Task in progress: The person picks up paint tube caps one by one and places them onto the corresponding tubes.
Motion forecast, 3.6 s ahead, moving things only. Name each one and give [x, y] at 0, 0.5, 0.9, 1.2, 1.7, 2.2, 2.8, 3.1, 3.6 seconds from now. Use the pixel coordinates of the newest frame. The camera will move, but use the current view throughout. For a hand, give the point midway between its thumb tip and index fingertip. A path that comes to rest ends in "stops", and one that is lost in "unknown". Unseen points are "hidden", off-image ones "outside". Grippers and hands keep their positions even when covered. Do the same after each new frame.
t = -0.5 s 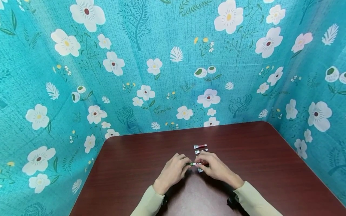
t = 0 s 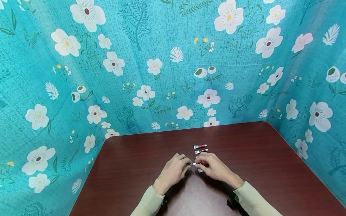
light green paint tube with white cap: [191, 164] [192, 164] [192, 161] [194, 158] [194, 151] [197, 145] [200, 143] stops
left hand: [194, 165] [194, 165] [195, 161] [196, 159] [198, 152] [200, 146] [203, 142] stops
right hand: [198, 166] [198, 165] [200, 163] [204, 161] [210, 161] [216, 161] [219, 160] [220, 160] [222, 159]

